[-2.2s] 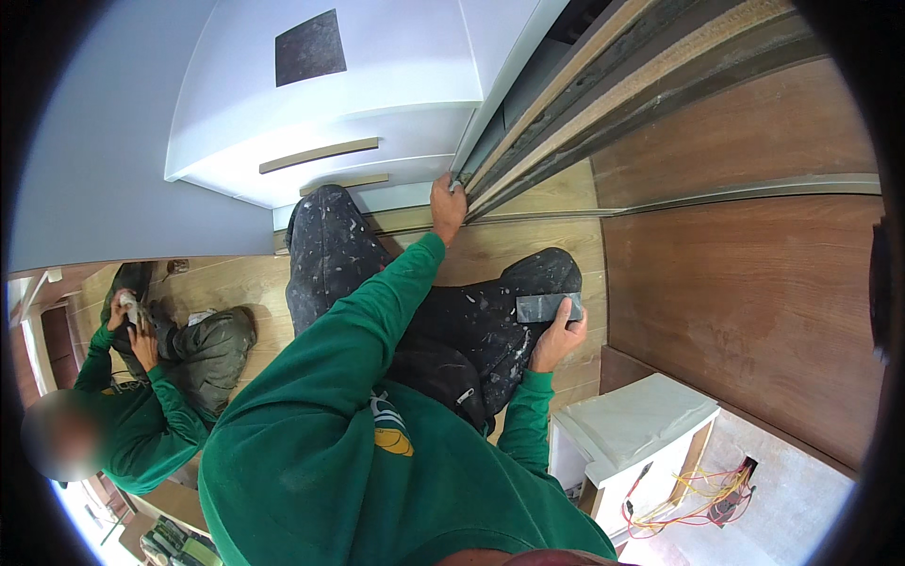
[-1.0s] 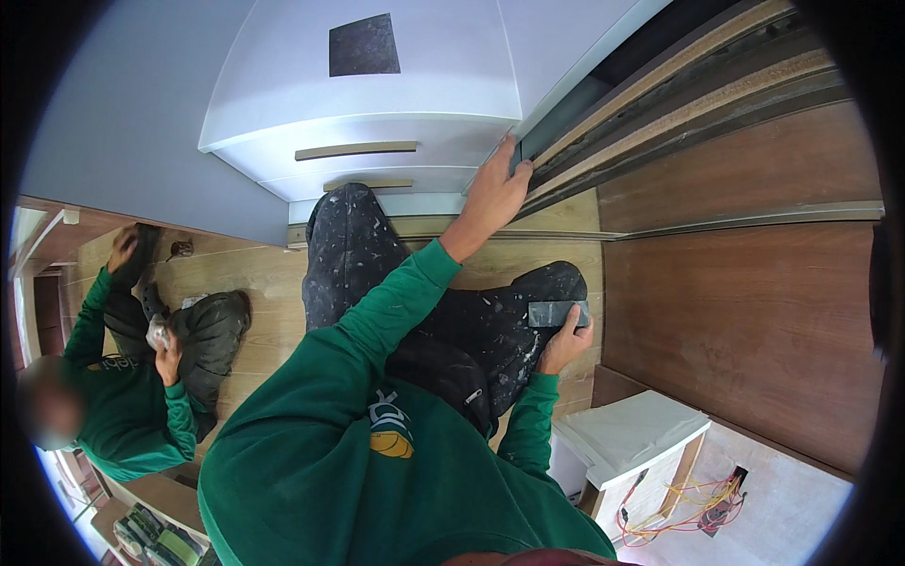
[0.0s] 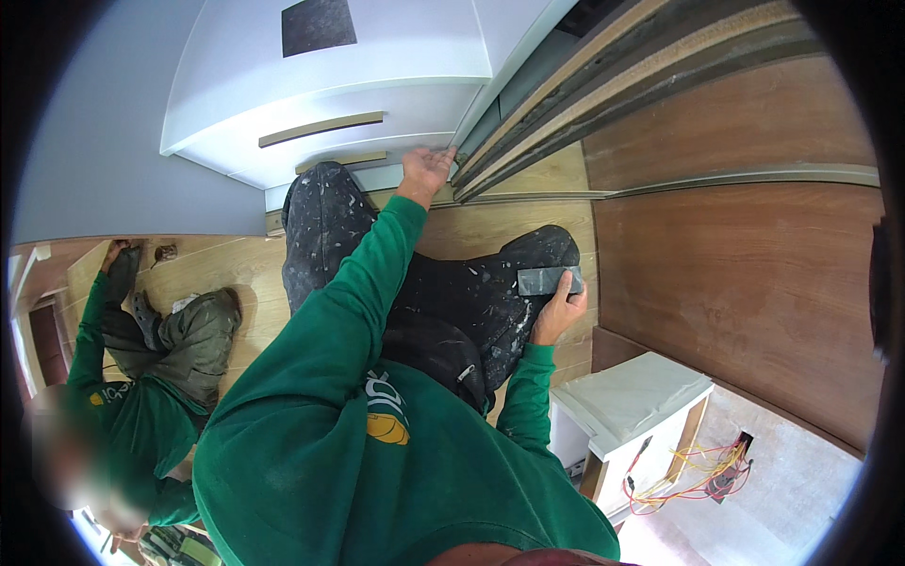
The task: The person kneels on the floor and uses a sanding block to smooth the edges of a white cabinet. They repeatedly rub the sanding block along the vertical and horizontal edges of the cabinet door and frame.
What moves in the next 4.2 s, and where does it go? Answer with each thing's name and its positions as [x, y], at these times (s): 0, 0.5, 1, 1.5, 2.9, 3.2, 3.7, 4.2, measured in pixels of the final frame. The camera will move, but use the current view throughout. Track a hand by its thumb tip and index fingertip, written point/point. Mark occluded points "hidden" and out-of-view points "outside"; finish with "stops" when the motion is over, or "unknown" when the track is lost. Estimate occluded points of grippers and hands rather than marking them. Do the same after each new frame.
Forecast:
left hand: [422, 149]/[435, 149] [446, 156]/[437, 160] [445, 151]/[436, 158] [448, 151]/[440, 156] stops

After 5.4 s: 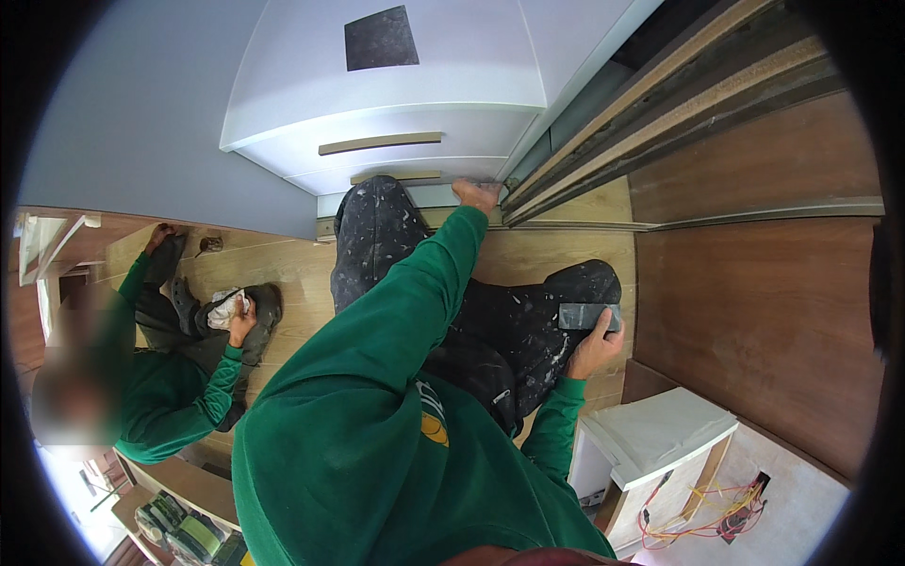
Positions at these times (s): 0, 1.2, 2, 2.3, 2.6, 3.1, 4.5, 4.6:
gray sanding block: [587, 316] [590, 310] [591, 313] [586, 306] [581, 289] [576, 285] stops
left hand: [461, 176]/[477, 174] [494, 131]/[539, 132] [551, 154]/[555, 156] [555, 165]/[562, 142] [659, 117]/[605, 25] unknown
right hand: [610, 309]/[604, 312] [610, 301]/[605, 304] [610, 303]/[607, 306] [605, 295]/[603, 297] [600, 278]/[596, 284] [595, 274]/[593, 278] [594, 270]/[590, 269] [595, 271]/[590, 270]

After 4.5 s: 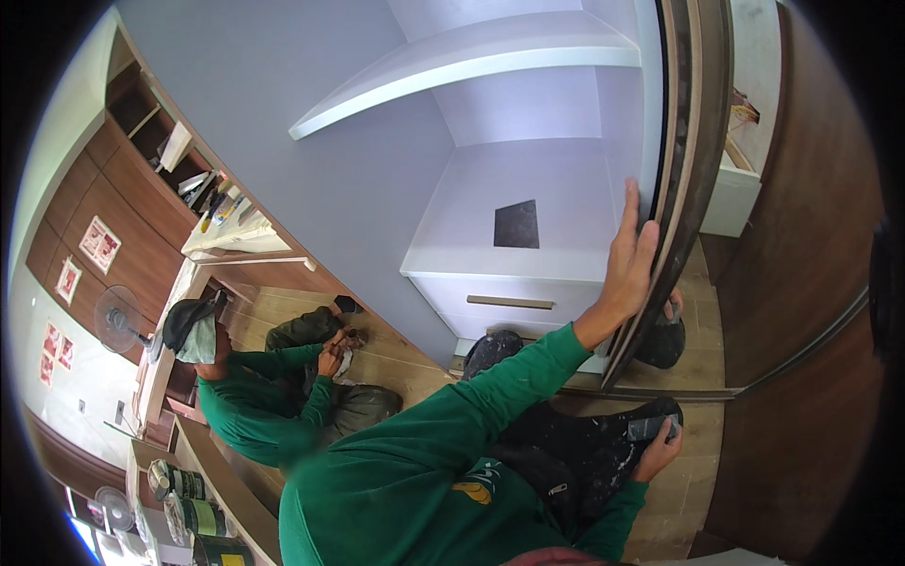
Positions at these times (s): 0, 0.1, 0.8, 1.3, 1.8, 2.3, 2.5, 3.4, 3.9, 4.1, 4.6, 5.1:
gray sanding block: [652, 427] [649, 427] [648, 427] [644, 430] [644, 429] [646, 429] [647, 429] [652, 436] [655, 439] [661, 441] [737, 370] [674, 40]
left hand: [650, 222]/[621, 179] [659, 197]/[625, 147] [637, 254]/[622, 208] [634, 164]/[620, 112] [638, 160]/[624, 101] [646, 136]/[626, 76] [652, 129]/[628, 68] [662, 165]/[644, 109] [666, 175]/[653, 108] [664, 196]/[658, 137] [652, 263]/[644, 216] [634, 252]/[629, 233]
right hand: [668, 417]/[667, 419] [668, 418]/[666, 420] [668, 421]/[668, 422] [662, 422]/[662, 424] [664, 421]/[663, 424] [667, 421]/[665, 426] [665, 422]/[663, 426] [669, 426]/[668, 431] [672, 429]/[671, 432] [682, 431]/[679, 431] [748, 375]/[762, 352] [718, 79]/[648, 61]

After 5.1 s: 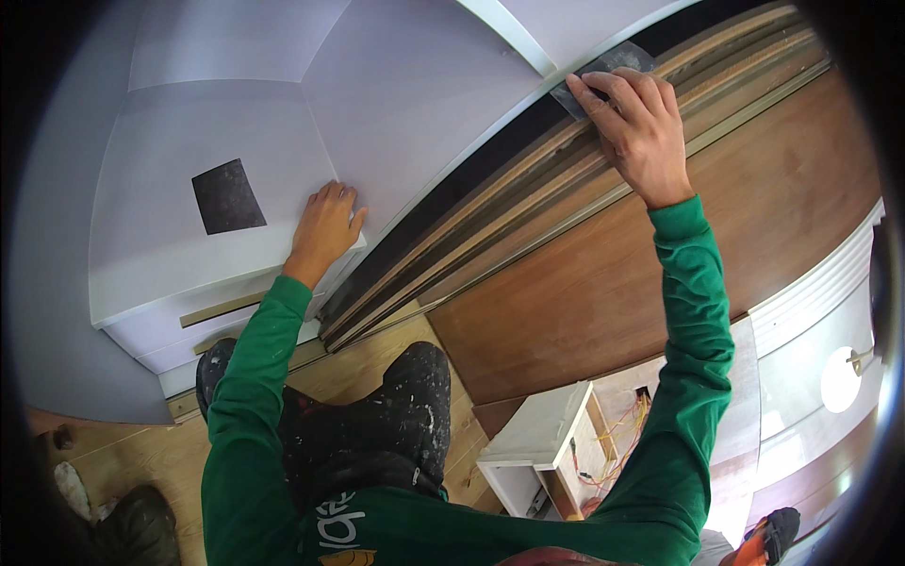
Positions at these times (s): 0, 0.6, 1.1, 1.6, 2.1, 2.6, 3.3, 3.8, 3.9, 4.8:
gray sanding block: [602, 78] [597, 66] [588, 71] [580, 72] [594, 71] [589, 65] [660, 89] [604, 168] [605, 180] [659, 48]
left hand: [361, 212]/[349, 192] [357, 207]/[346, 193] [355, 202]/[343, 190] [354, 199]/[342, 188] [352, 199]/[341, 188] [353, 198]/[341, 188] [352, 197]/[342, 186] [542, 69]/[551, 45] [530, 64]/[535, 41] [484, 35]/[496, 2]
right hand: [605, 114]/[570, 75] [596, 96]/[564, 67] [600, 93]/[562, 72] [595, 96]/[556, 77] [600, 93]/[558, 71] [595, 91]/[564, 68] [665, 115]/[620, 75] [579, 200]/[571, 180] [577, 209]/[573, 191] [673, 73]/[659, 37]

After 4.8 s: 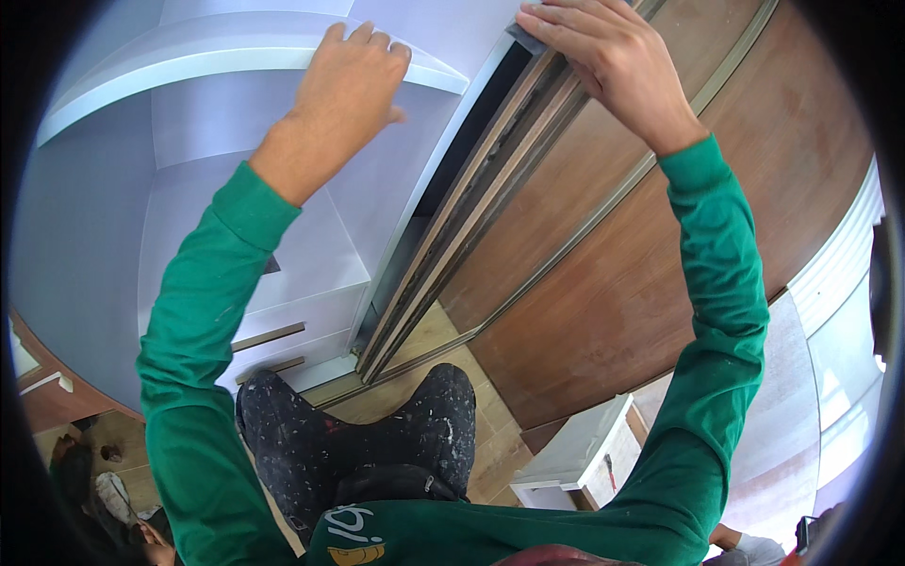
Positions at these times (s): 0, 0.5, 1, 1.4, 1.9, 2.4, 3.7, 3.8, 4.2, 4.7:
gray sanding block: [542, 23] [550, 21] [537, 20] [513, 36] outside outside outside outside outside outside
left hand: [400, 81]/[399, 49] [384, 79]/[394, 66] [387, 78]/[395, 66] [381, 78]/[390, 65] [392, 85]/[401, 70] [388, 86]/[400, 68] stops
right hand: [569, 41]/[535, 12] [568, 30]/[528, 8] [527, 86]/[511, 22] [527, 88]/[506, 17] outside outside outside outside outside outside

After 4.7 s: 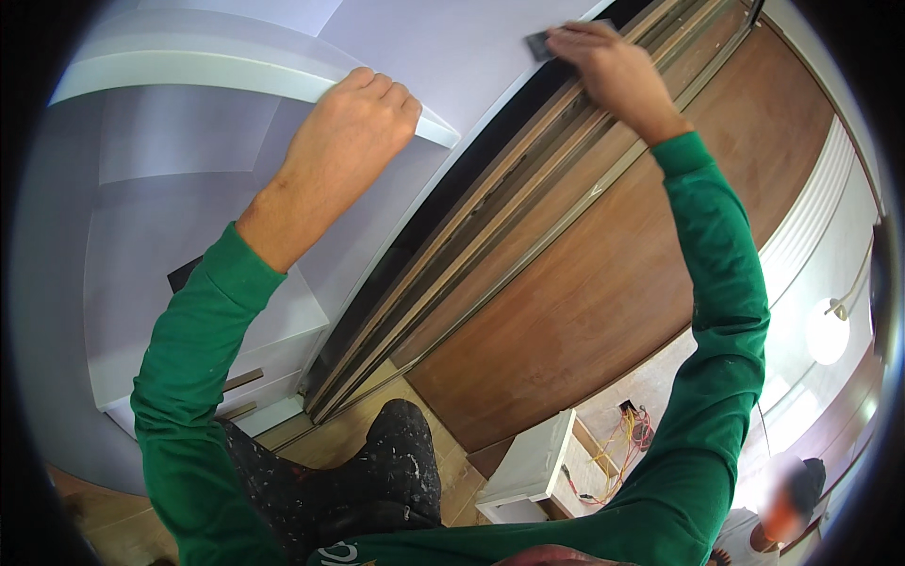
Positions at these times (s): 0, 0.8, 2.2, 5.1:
gray sanding block: [563, 40] [494, 89] [482, 321] [385, 408]
left hand: [369, 119]/[388, 102] [362, 119]/[382, 99] [522, 100]/[461, 55] unknown
right hand: [572, 62]/[543, 41] [537, 95]/[500, 81] [492, 329]/[495, 316] [399, 409]/[394, 403]

